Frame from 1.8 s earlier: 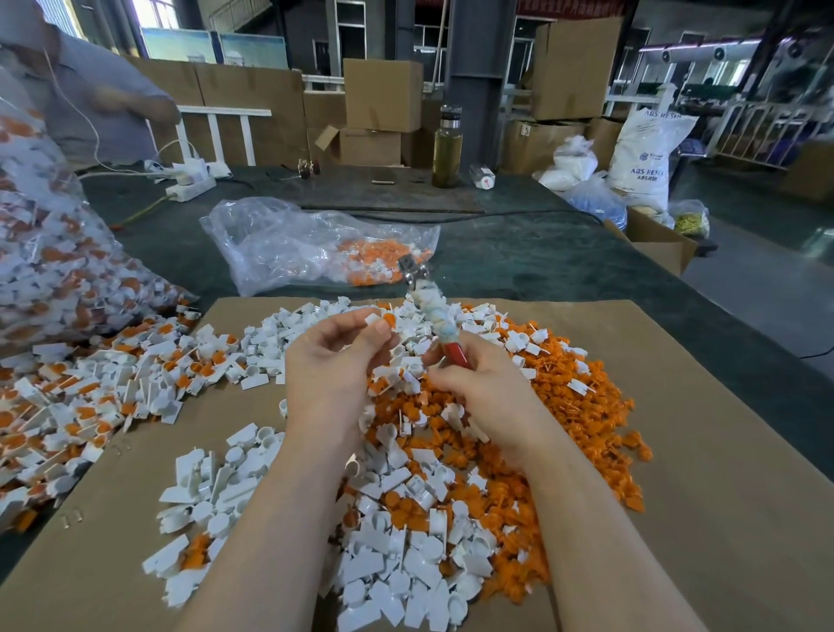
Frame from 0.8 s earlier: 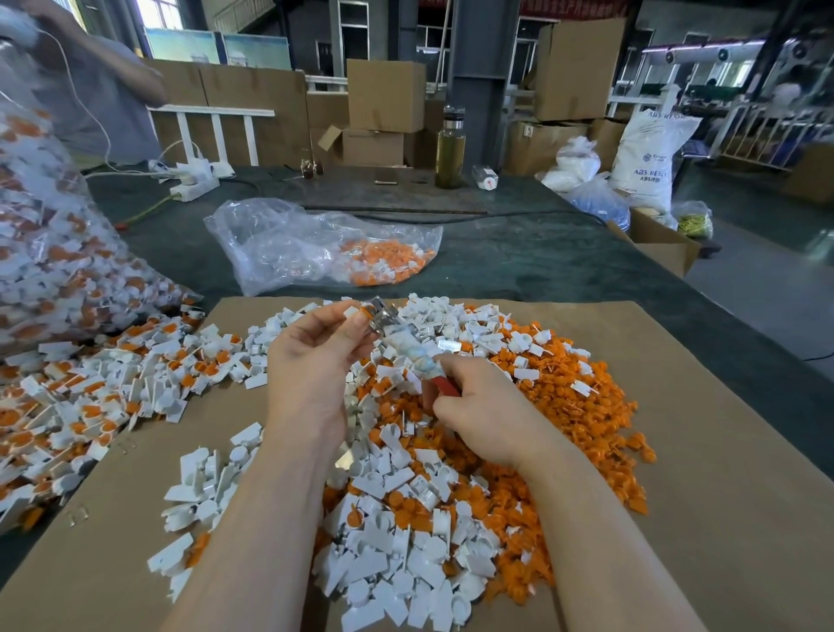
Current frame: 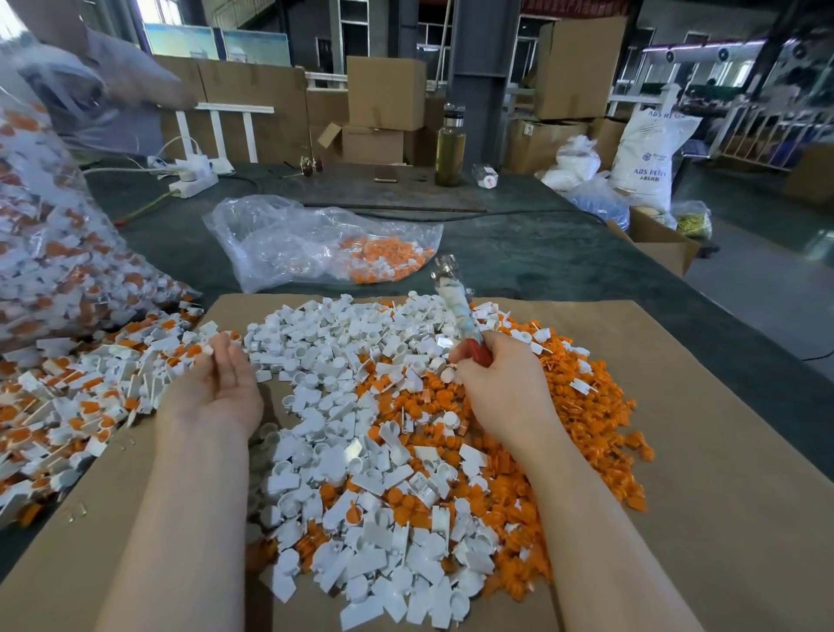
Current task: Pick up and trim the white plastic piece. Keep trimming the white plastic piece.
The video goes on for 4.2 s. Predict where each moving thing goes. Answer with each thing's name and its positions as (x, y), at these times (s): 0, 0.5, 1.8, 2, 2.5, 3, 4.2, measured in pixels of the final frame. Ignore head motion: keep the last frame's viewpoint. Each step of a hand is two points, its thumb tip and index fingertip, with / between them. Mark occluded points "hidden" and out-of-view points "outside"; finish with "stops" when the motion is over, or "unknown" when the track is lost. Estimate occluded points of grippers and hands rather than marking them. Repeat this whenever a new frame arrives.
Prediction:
left hand: (205, 355)/(212, 343) (344, 321)/(333, 311) (426, 359)/(430, 345) (414, 366)/(413, 350) (426, 387)/(425, 374) (389, 318)/(397, 334) (432, 338)/(434, 335)
right hand: (461, 353)/(452, 362) (465, 354)/(455, 362) (432, 346)/(435, 361) (441, 343)/(444, 364) (442, 342)/(445, 364) (451, 331)/(448, 350) (436, 332)/(449, 342)

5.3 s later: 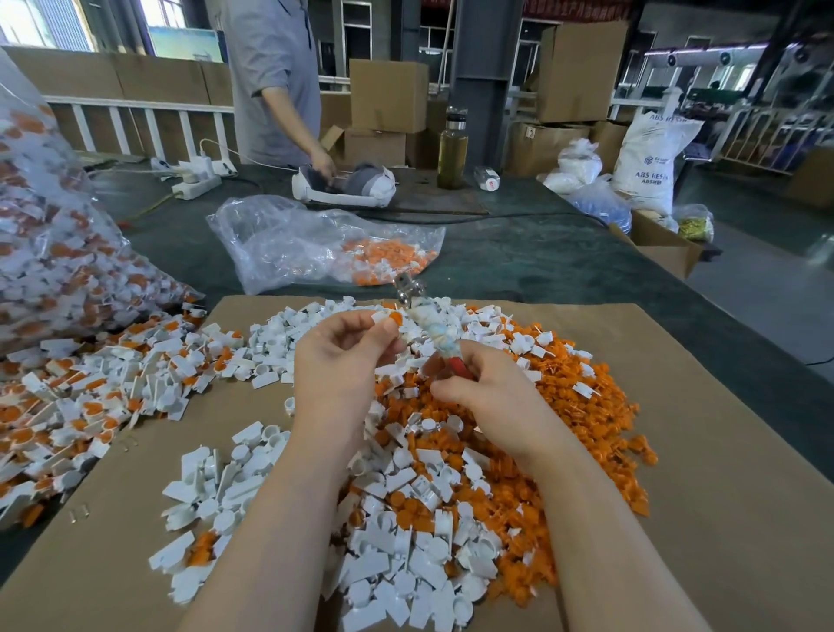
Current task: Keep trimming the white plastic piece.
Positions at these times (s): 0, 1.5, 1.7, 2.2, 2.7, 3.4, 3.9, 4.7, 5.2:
red-handled pliers wrapped in tape: (435, 328) (451, 321) (461, 315) (457, 319) (446, 321) (451, 316) (461, 306) (453, 304) (450, 302)
white plastic piece with orange insert: (387, 318) (212, 341) (207, 331) hidden hidden hidden hidden hidden hidden
left hand: (390, 324)/(385, 322) (219, 349)/(224, 333) (191, 360)/(190, 341) (414, 387)/(390, 398) (407, 355)/(414, 356) (430, 416)/(412, 411) (419, 356)/(416, 366) (424, 357)/(407, 332) (429, 348)/(418, 329)
right hand: (425, 381)/(427, 376) (449, 361)/(447, 367) (460, 353)/(458, 368) (456, 352)/(460, 375) (438, 354)/(446, 376) (439, 352)/(447, 371) (446, 344)/(447, 360) (434, 337)/(443, 339) (433, 343)/(445, 330)

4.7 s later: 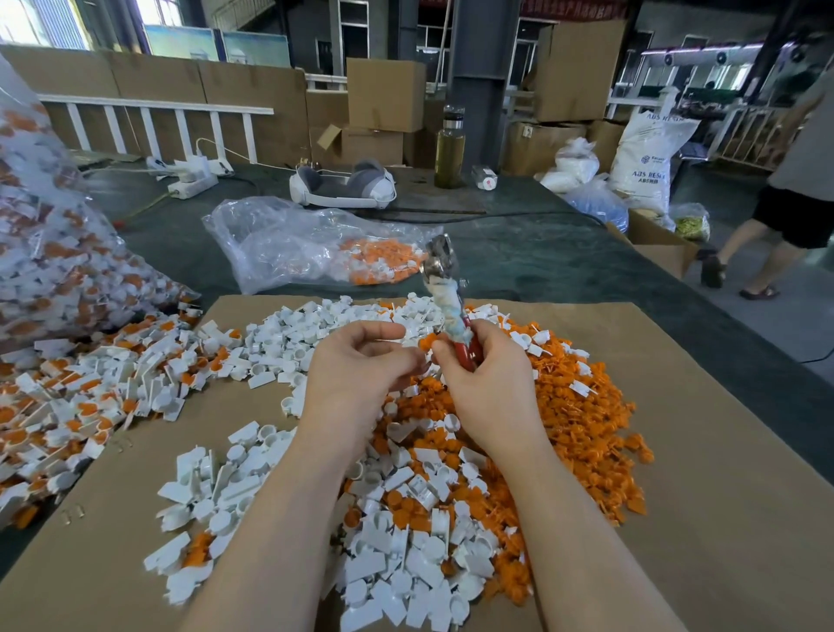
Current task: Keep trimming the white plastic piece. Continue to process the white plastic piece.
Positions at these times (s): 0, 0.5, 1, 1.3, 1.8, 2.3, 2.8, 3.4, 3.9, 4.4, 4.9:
red-handled pliers wrapped in tape: (451, 304) (448, 302) (446, 300) (439, 305) (438, 333) (426, 350) (423, 353) (448, 321) (465, 317) stops
white plastic piece with orange insert: (409, 339) (420, 337) (423, 337) (419, 335) (388, 321) (374, 314) (368, 314) (204, 335) hidden hidden hidden
left hand: (422, 356)/(404, 332) (426, 348)/(416, 329) (429, 342)/(421, 327) (423, 335)/(413, 328) (391, 321)/(384, 312) (376, 318)/(374, 307) (372, 319)/(369, 306) (202, 351)/(205, 344) (219, 320)/(223, 316) (305, 382)/(276, 377) (303, 366)/(266, 355)
right hand: (431, 337)/(441, 339) (430, 342)/(443, 329) (433, 338)/(440, 327) (429, 342)/(430, 331) (432, 388)/(430, 379) (428, 409)/(424, 389) (433, 399)/(421, 404) (447, 361)/(448, 365) (465, 355)/(466, 369) stops

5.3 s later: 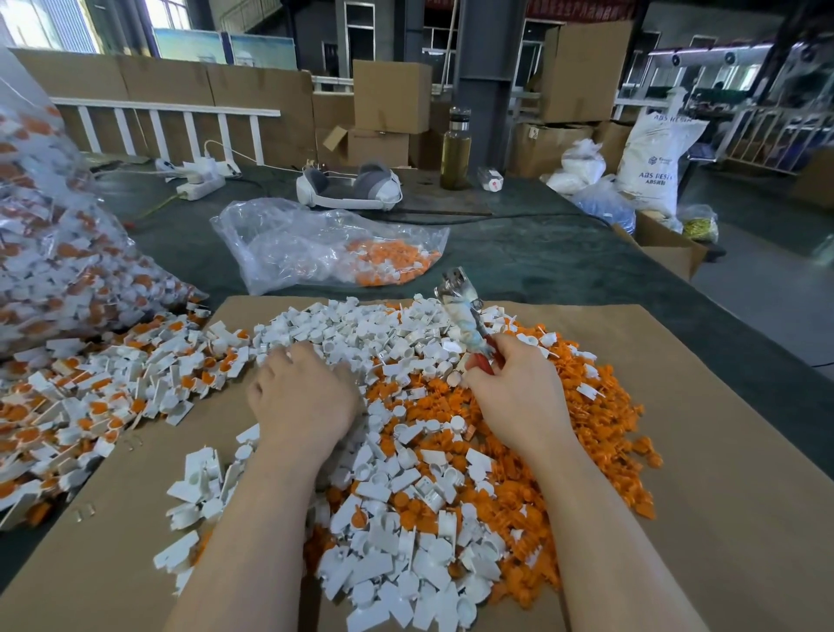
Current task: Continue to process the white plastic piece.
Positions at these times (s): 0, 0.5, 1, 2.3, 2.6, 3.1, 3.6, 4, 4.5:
red-handled pliers wrapped in tape: (469, 322) (471, 322) (473, 321) (456, 364) (453, 365) (452, 365) (454, 358) (460, 315) (459, 305)
white plastic piece with orange insert: hidden hidden hidden hidden hidden (385, 373) (393, 362) (399, 352) (408, 340)
left hand: (337, 358)/(301, 349) (389, 361)/(375, 365) (343, 349)/(309, 348) (382, 373)/(344, 372) (398, 401)/(391, 350) (412, 373)/(408, 356) (404, 374)/(410, 368) (399, 349)/(405, 353) (413, 351)/(409, 339)
right hand: (468, 360)/(471, 373) (470, 359)/(472, 370) (472, 358)/(473, 370) (474, 390)/(484, 384) (470, 392)/(482, 389) (470, 391)/(483, 392) (466, 380)/(478, 382) (455, 352)/(460, 369) (440, 340)/(446, 338)

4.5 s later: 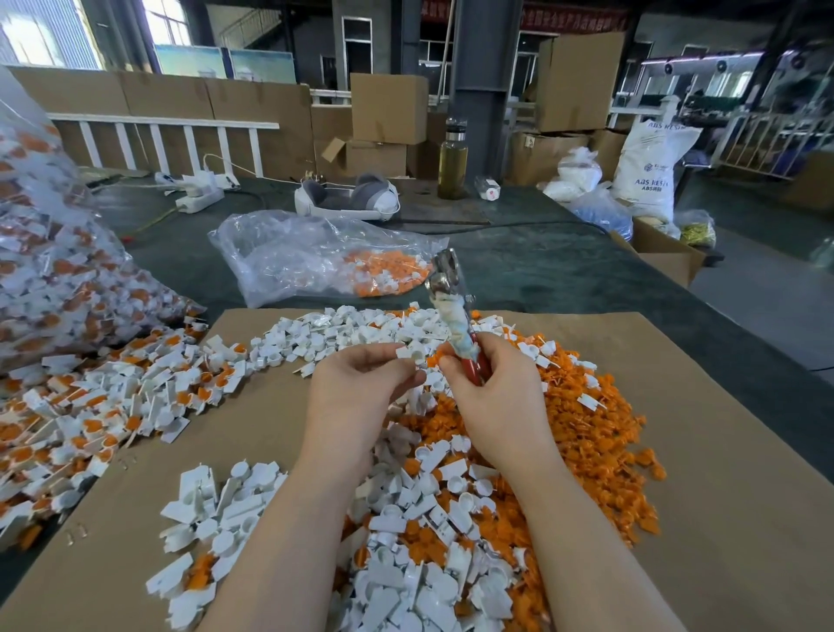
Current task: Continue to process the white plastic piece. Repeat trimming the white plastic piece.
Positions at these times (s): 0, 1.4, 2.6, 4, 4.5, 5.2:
red-handled pliers wrapped in tape: (456, 317) (455, 314) (448, 328) (425, 364) (417, 367) (463, 352)
white plastic piece with orange insert: (405, 353) (431, 348) (405, 344) (373, 325) (366, 328) (190, 353)
left hand: (411, 364)/(407, 352) (432, 355)/(433, 351) (407, 341)/(398, 344) (375, 329)/(374, 329) (368, 333)/(365, 333) (184, 385)/(188, 365)
right hand: (438, 353)/(444, 350) (440, 350)/(450, 342) (434, 367)/(436, 364) (425, 414)/(407, 395) (420, 407)/(418, 410) (465, 380)/(478, 399)

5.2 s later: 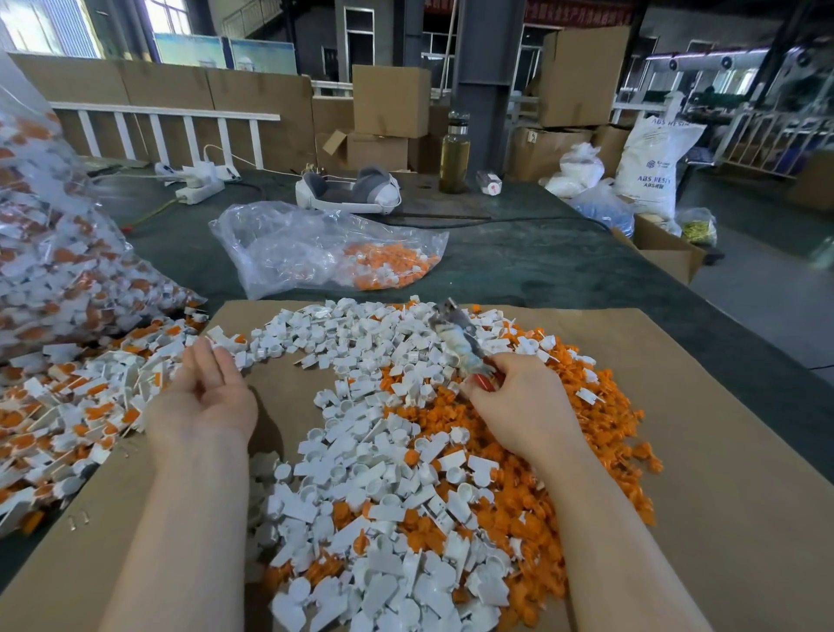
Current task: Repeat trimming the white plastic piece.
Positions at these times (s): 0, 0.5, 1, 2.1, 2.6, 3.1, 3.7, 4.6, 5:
red-handled pliers wrapped in tape: (464, 345) (436, 375) (440, 367) (441, 352) (459, 365) (461, 369) (453, 368) (473, 317) (469, 310)
white plastic piece with orange insert: hidden hidden (349, 376) (380, 345) (208, 351) hidden hidden hidden hidden
left hand: (185, 374)/(189, 354) (330, 369)/(339, 358) (339, 377)/(341, 355) (380, 351)/(372, 334) (209, 361)/(216, 351) (265, 313)/(259, 307) (341, 387)/(336, 386) (397, 341)/(393, 326) (411, 344)/(407, 331)
right hand: (465, 373)/(478, 391) (449, 398)/(460, 400) (453, 391)/(465, 392) (442, 376)/(460, 390) (469, 387)/(482, 386) (474, 391)/(492, 388) (466, 395)/(476, 388) (455, 350)/(461, 344) (448, 347)/(459, 340)

